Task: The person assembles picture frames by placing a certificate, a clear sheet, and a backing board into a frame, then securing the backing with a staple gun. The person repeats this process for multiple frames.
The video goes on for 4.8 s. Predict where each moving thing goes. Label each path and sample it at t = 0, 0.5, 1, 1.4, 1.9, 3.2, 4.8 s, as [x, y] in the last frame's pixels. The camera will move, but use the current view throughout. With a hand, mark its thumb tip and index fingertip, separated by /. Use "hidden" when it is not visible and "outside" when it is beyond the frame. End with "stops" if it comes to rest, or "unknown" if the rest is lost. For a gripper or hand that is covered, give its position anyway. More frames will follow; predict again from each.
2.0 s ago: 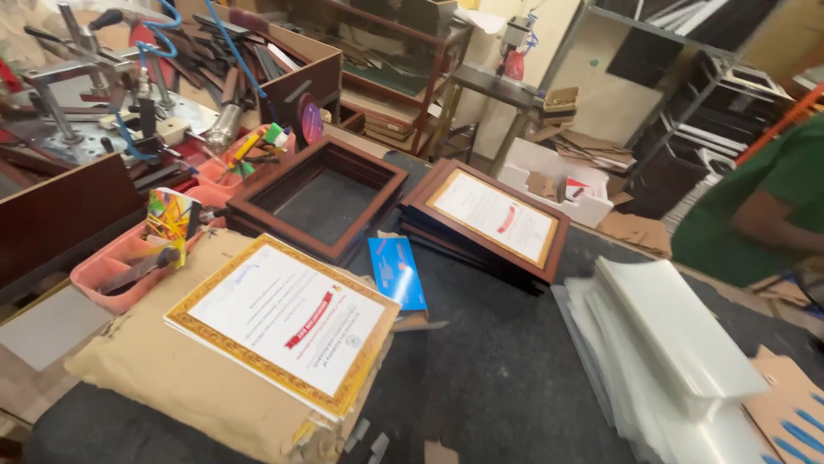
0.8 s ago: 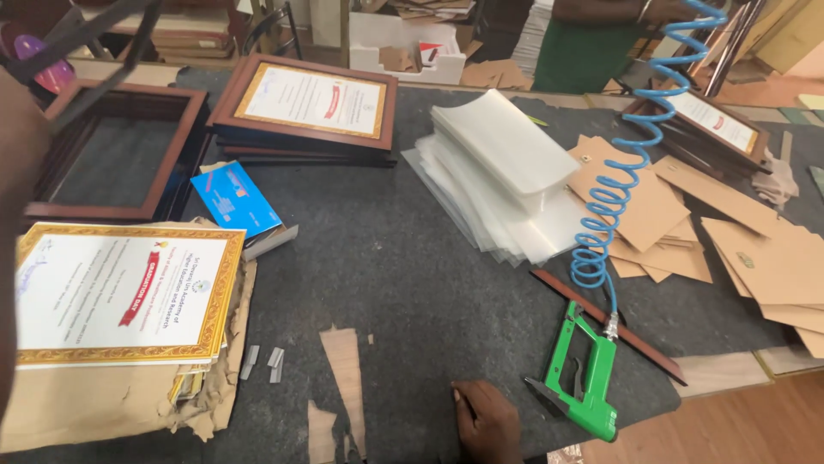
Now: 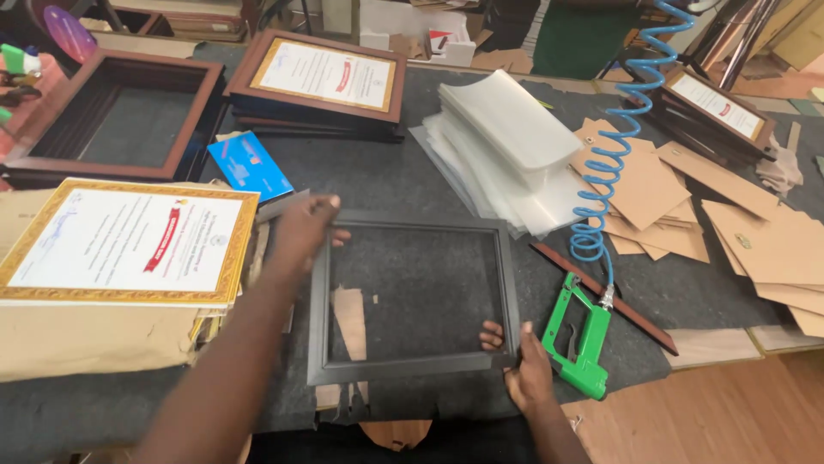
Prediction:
dark picture frame: [412, 299] [399, 308] [391, 309] [397, 304] stops
clear plastic sheet: [511, 120] [511, 120] [511, 120] [511, 120] [511, 120] [514, 127] [469, 423]
left hand: [334, 197]/[336, 196] [342, 330]/[339, 327] [314, 311]/[310, 305] [274, 279]/[280, 275] [313, 337]/[315, 319] [314, 365]/[308, 349] unknown
right hand: [525, 324]/[499, 321] [495, 342]/[504, 322] [488, 339]/[490, 329] [489, 336]/[495, 327] [498, 318]/[499, 311] [570, 147]/[568, 136] [642, 431]/[677, 401]

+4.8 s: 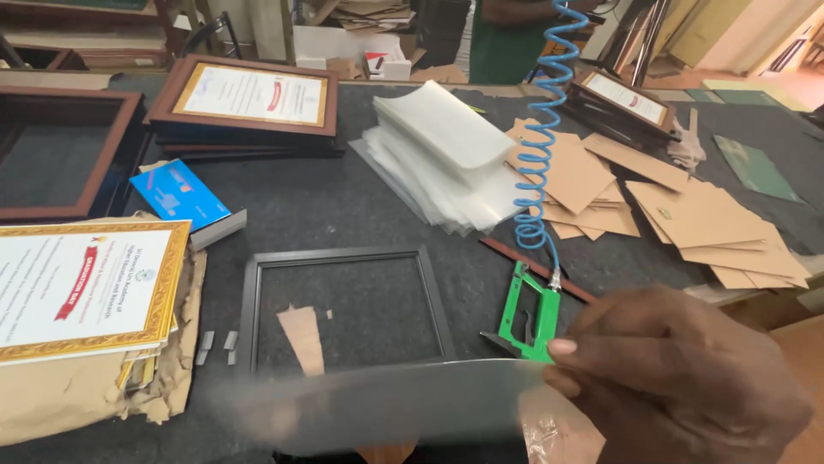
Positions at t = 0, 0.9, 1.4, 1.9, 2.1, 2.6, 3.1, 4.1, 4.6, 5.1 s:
clear plastic sheet: [393, 400] [380, 364] [356, 388] [368, 389] [367, 387] [372, 381] [371, 384] [462, 312] [485, 335] [520, 307]
thin transparent protective film: hidden hidden hidden hidden hidden hidden hidden [357, 354] [205, 412] hidden
right hand: [555, 380]/[574, 344] [458, 407]/[462, 387] [448, 433]/[446, 411] [452, 435]/[447, 410] [453, 431]/[449, 406] [455, 431]/[451, 406] [454, 430]/[450, 402] [608, 321]/[604, 319] [627, 292]/[627, 292] [641, 276]/[645, 276]

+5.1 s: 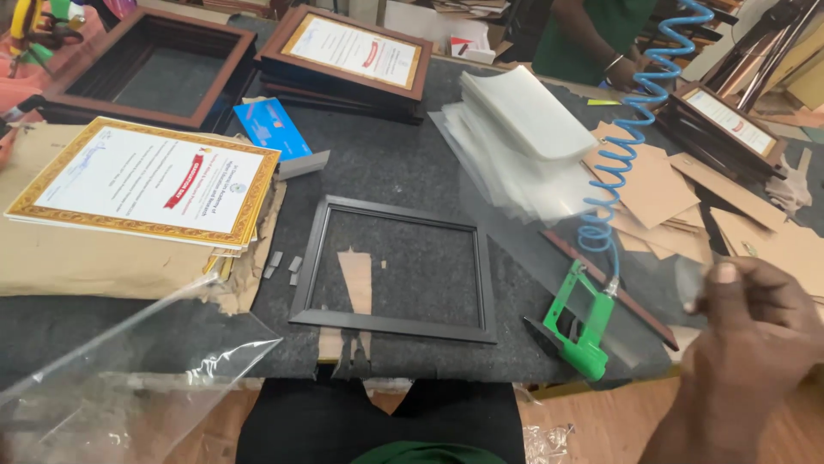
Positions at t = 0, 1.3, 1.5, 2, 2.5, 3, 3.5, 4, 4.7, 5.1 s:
clear plastic sheet: [592, 264] [454, 312] [461, 312] [464, 319] [466, 319] [464, 320] [461, 321] [460, 322] [412, 284] [404, 291]
thin transparent protective film: hidden hidden hidden hidden hidden hidden hidden hidden [502, 330] [620, 380]
right hand: [719, 271]/[723, 271] [470, 377]/[474, 367] [472, 377]/[477, 362] [470, 375]/[472, 364] [470, 383]/[474, 370] [471, 382]/[472, 372] [470, 380]/[471, 373] [462, 378]/[463, 379] [576, 336]/[579, 337] [737, 408]/[729, 384]

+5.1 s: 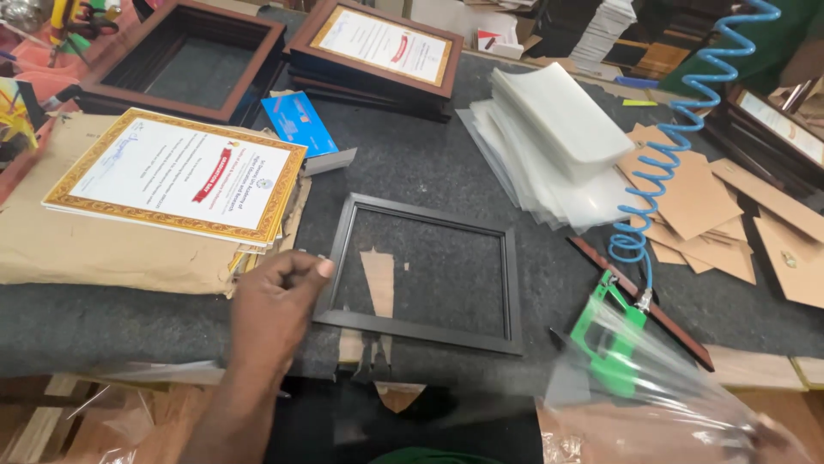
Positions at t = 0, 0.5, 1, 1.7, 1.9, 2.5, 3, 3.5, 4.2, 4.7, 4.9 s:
clear plastic sheet: [418, 284] [438, 283] [446, 322] [417, 283] [417, 280] [417, 279] [416, 280] [418, 276] [418, 269] stops
left hand: [329, 266]/[326, 271] [364, 246]/[359, 251] [330, 330]/[341, 313] [321, 313]/[332, 305] [321, 313]/[333, 303] [323, 308]/[335, 298] [317, 313]/[329, 303] [339, 332]/[331, 305] [339, 330]/[331, 298] stops
right hand: [764, 427]/[756, 401] [694, 422]/[672, 427] [552, 292]/[540, 291] [501, 253]/[505, 244] [503, 251]/[506, 242] [502, 254]/[504, 245] [497, 252]/[502, 241] [495, 252]/[502, 244] [501, 248]/[510, 243] [492, 270]/[497, 264] [507, 266]/[510, 261]

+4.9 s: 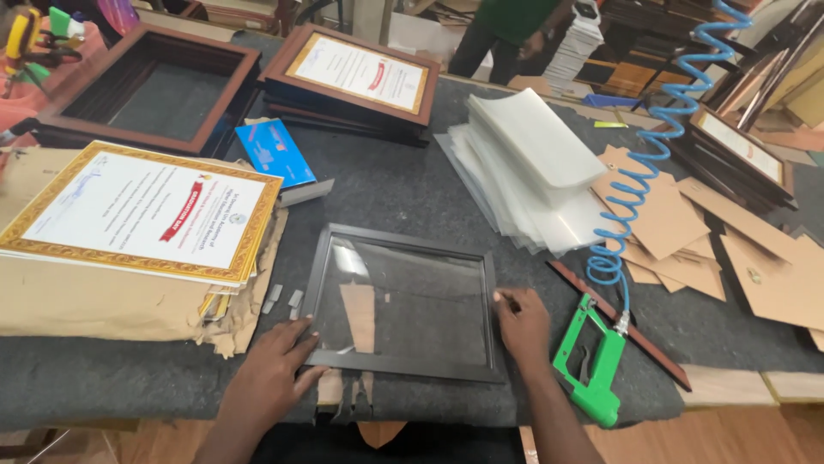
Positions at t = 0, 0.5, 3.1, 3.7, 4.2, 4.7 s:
gold-bordered certificate: [144, 211] [144, 211] hidden hidden [460, 237] [422, 333]
left hand: [324, 370]/[316, 336] [324, 376]/[319, 341] [383, 444]/[379, 413] [318, 393]/[311, 358] [324, 376]/[317, 342] [324, 377]/[316, 342]
right hand: [497, 296]/[501, 291] [299, 260]/[306, 267] unknown

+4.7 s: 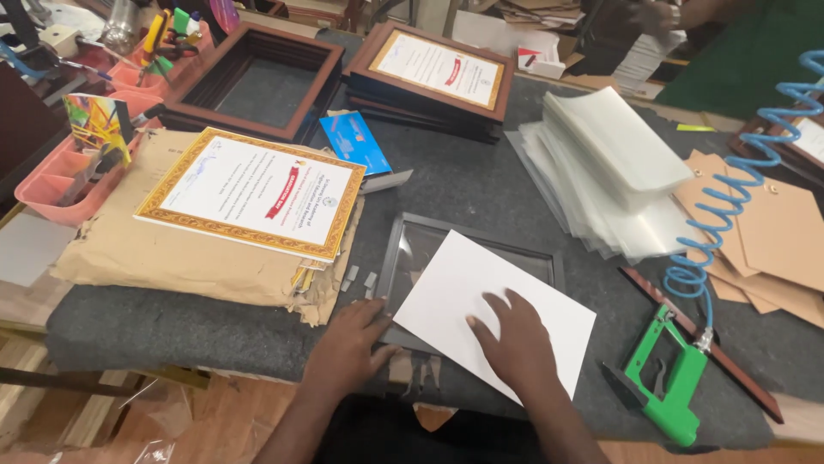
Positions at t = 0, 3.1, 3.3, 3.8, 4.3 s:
gold-bordered certificate: [494, 316] [474, 286] stops
brown backing board with hanger: [783, 232] outside [660, 309] [547, 298] [546, 276]
right hand: [468, 317]/[484, 292] outside/[811, 457] [776, 416]/[747, 394] [644, 357]/[632, 338] [643, 333]/[633, 317]

